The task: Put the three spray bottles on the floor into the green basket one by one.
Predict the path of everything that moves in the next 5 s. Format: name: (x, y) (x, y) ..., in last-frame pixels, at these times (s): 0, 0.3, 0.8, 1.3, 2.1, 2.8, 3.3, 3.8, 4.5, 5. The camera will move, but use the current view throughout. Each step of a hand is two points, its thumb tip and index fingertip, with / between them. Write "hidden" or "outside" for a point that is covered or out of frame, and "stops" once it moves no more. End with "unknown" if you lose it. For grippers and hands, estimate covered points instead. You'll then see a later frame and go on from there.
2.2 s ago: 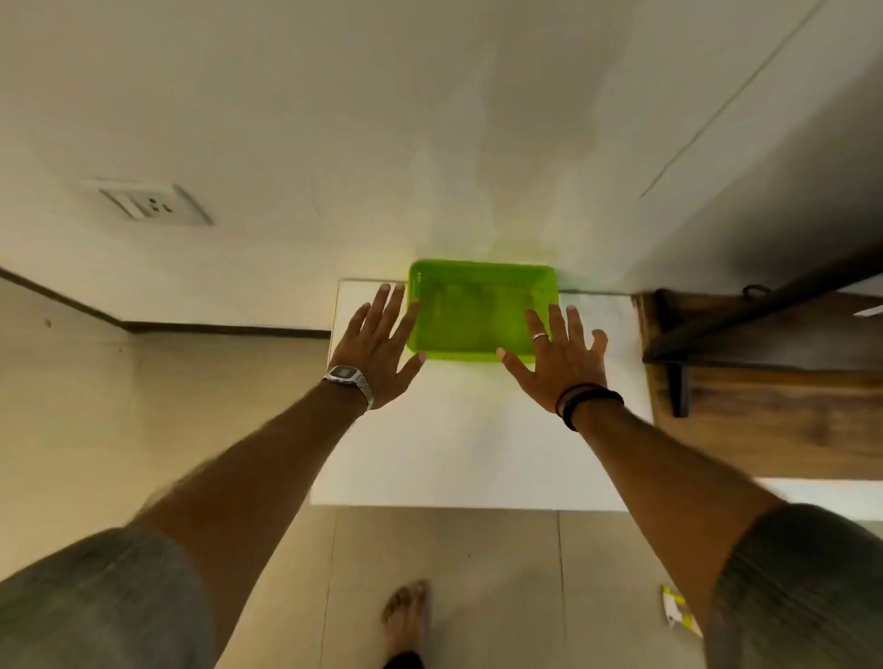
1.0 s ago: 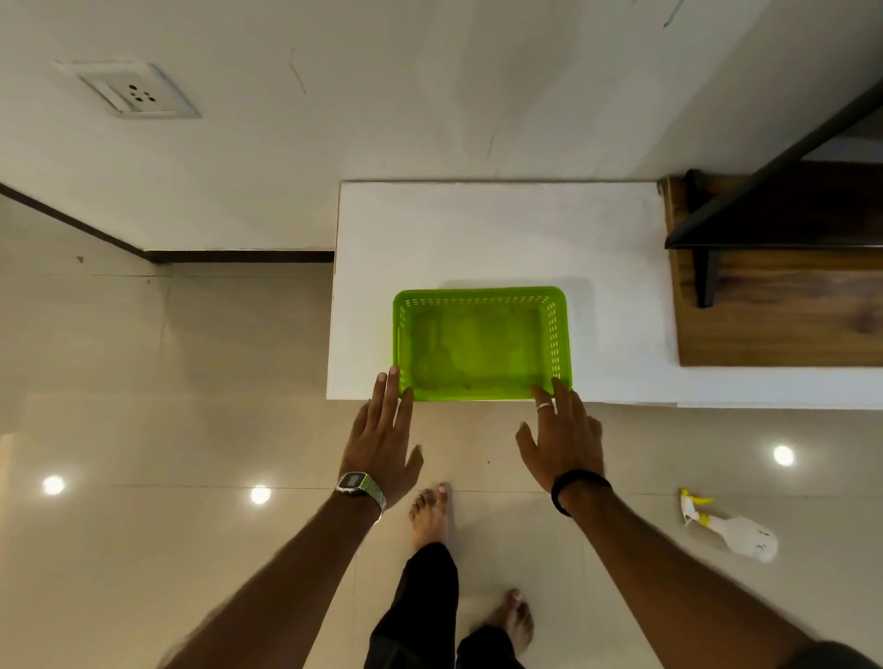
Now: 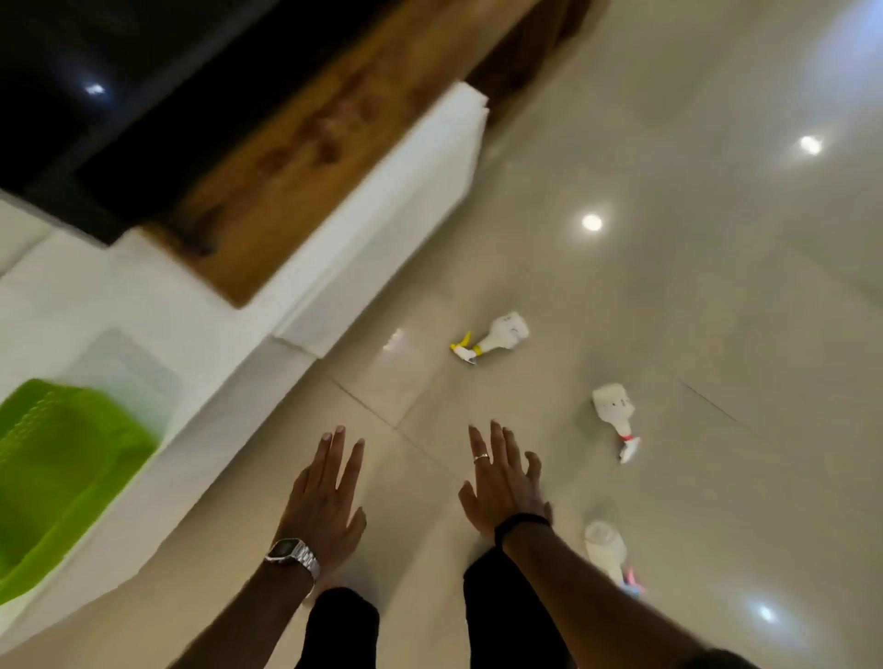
spray bottle with blue and pink head: (608, 555) (608, 555) (608, 555) (623, 567) (739, 504) (654, 212) (159, 217) outside outside outside
left hand: (360, 525)/(355, 451) (546, 473)/(553, 418) (664, 532)/(693, 503) (630, 548)/(643, 534) (708, 510)/(718, 473) (631, 264)/(602, 194) (153, 284)/(81, 237) outside outside outside
right hand: (466, 481)/(476, 425) (625, 493)/(644, 458) (670, 575)/(695, 566) (639, 578)/(602, 569) (730, 492)/(727, 497) (641, 226)/(669, 201) (102, 256)/(132, 208) outside outside (1, 526)/outside

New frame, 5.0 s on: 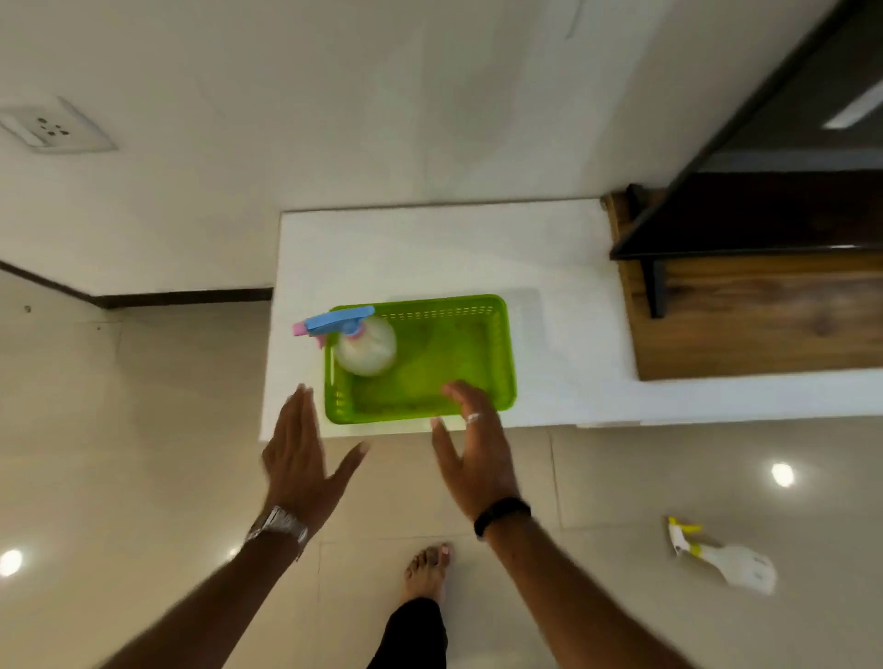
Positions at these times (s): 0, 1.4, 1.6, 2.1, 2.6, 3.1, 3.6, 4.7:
spray bottle with white head and red collar: hidden outside outside outside outside (521, 362) (421, 334) hidden
left hand: (363, 448)/(308, 393) outside outside outside outside (512, 413)/(463, 351) (416, 432)/(390, 378) (684, 580)/(690, 512)
right hand: (439, 418)/(446, 389) outside outside outside outside (514, 362)/(524, 335) (405, 344)/(421, 316) (733, 596)/(752, 543)

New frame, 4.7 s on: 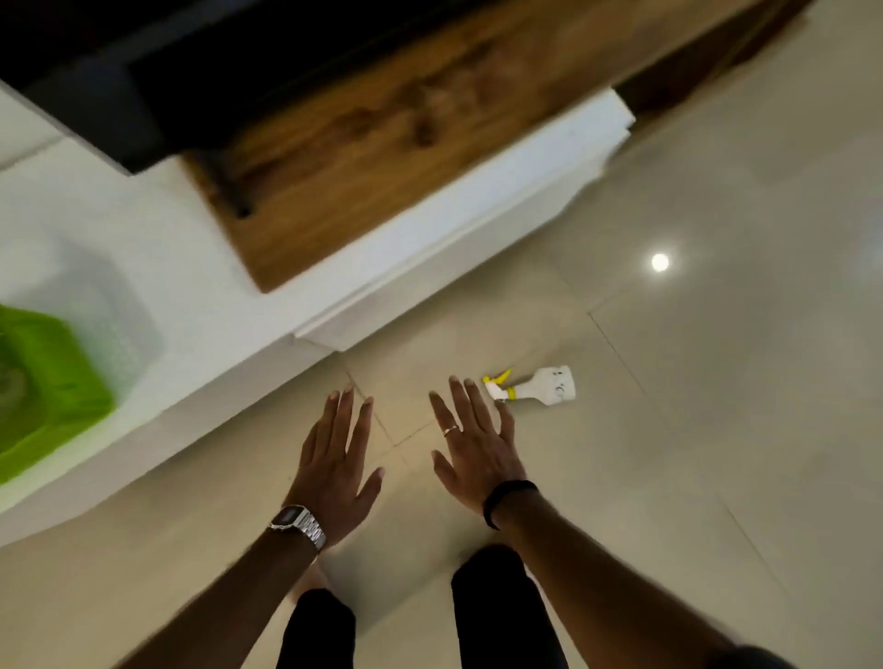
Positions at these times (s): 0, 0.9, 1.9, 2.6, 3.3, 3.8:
spray bottle with yellow trigger: (541, 386) (546, 407) (334, 443) outside outside outside
left hand: (392, 465)/(376, 397) (552, 410)/(521, 397) (353, 448)/(337, 429) outside outside outside
right hand: (449, 449)/(450, 390) (545, 425)/(561, 395) (326, 488)/(345, 414) outside outside/(28, 386) outside/(10, 366)

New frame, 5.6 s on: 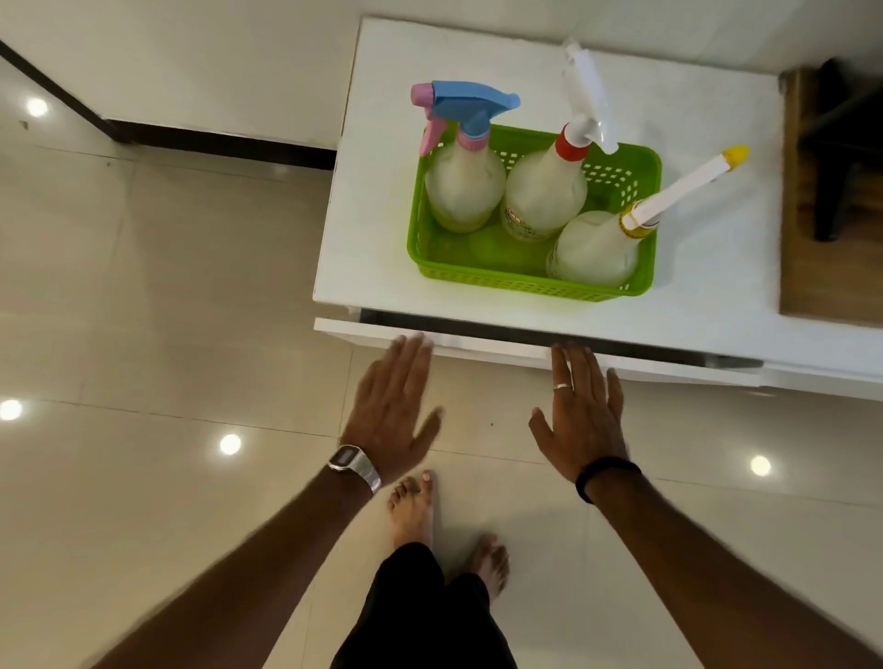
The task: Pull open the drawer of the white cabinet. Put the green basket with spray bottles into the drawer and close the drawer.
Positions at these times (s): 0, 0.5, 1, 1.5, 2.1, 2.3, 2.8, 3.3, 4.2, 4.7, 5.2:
green plastic basket: (533, 215) (533, 215) (533, 215) (533, 215) (533, 215) (533, 215) (535, 218) (532, 274) (470, 489) (457, 483) (463, 486)
white cabinet drawer: (538, 350) (539, 376) (540, 437) (530, 473) (525, 484) stops
left hand: (452, 430)/(446, 370) (476, 434)/(458, 364) (455, 563)/(445, 484) outside/(431, 598) (385, 421)/(377, 386) (357, 269)/(334, 227) (411, 215)/(414, 242) (394, 284)/(399, 301) (367, 496)/(375, 497) (371, 502)/(382, 483) (384, 502)/(387, 496)
right hand: (538, 411)/(563, 349) (540, 433)/(556, 375) (540, 563)/(550, 489) (534, 651)/(536, 570) (590, 492)/(587, 455) (667, 321)/(670, 292) (650, 246)/(641, 239) (650, 322)/(634, 307) (553, 512)/(543, 509) (535, 496)/(525, 503) (534, 496)/(526, 483)

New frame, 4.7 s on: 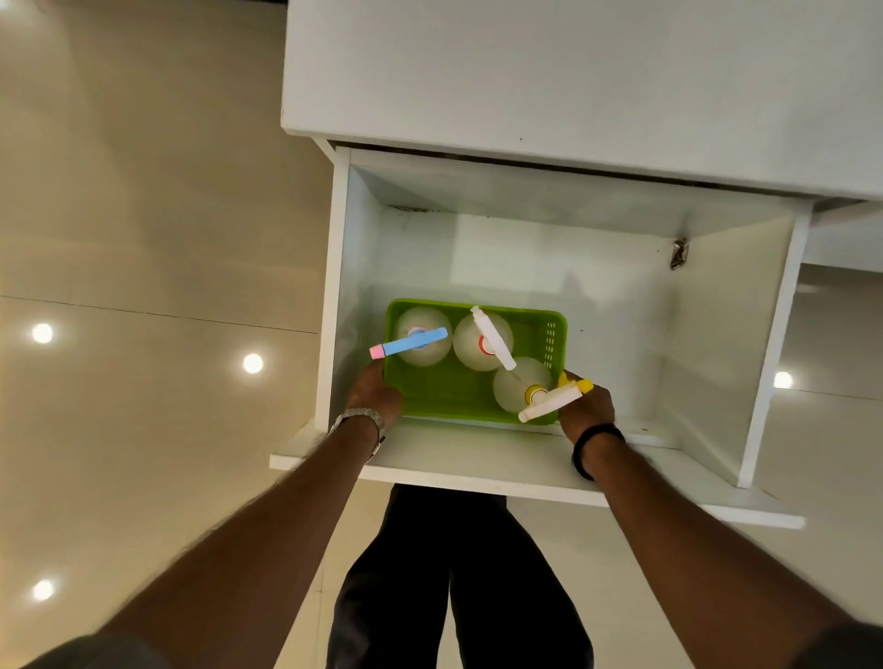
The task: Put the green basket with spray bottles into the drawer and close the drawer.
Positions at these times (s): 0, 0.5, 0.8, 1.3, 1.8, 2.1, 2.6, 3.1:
green plastic basket: (475, 363) (482, 364) (468, 361) (452, 353) (452, 353) (452, 353) (452, 353) hidden
white cabinet drawer: (552, 338) (552, 338) (552, 338) (552, 338) (572, 348) (575, 327) (585, 237) (586, 158)
left hand: (378, 392)/(390, 374) (392, 393)/(396, 388) (406, 410)/(402, 415) (431, 466)/(444, 460) (364, 440)/(389, 454) (368, 354)/(407, 368) (344, 231)/(394, 268) (320, 94)/(420, 155)
right hand: (562, 387)/(550, 394) (561, 387)/(552, 374) (552, 394)/(549, 362) (551, 404)/(551, 368) (621, 487)/(591, 493) (629, 413)/(604, 427) (676, 273)/(628, 290) (759, 132)/(671, 161)

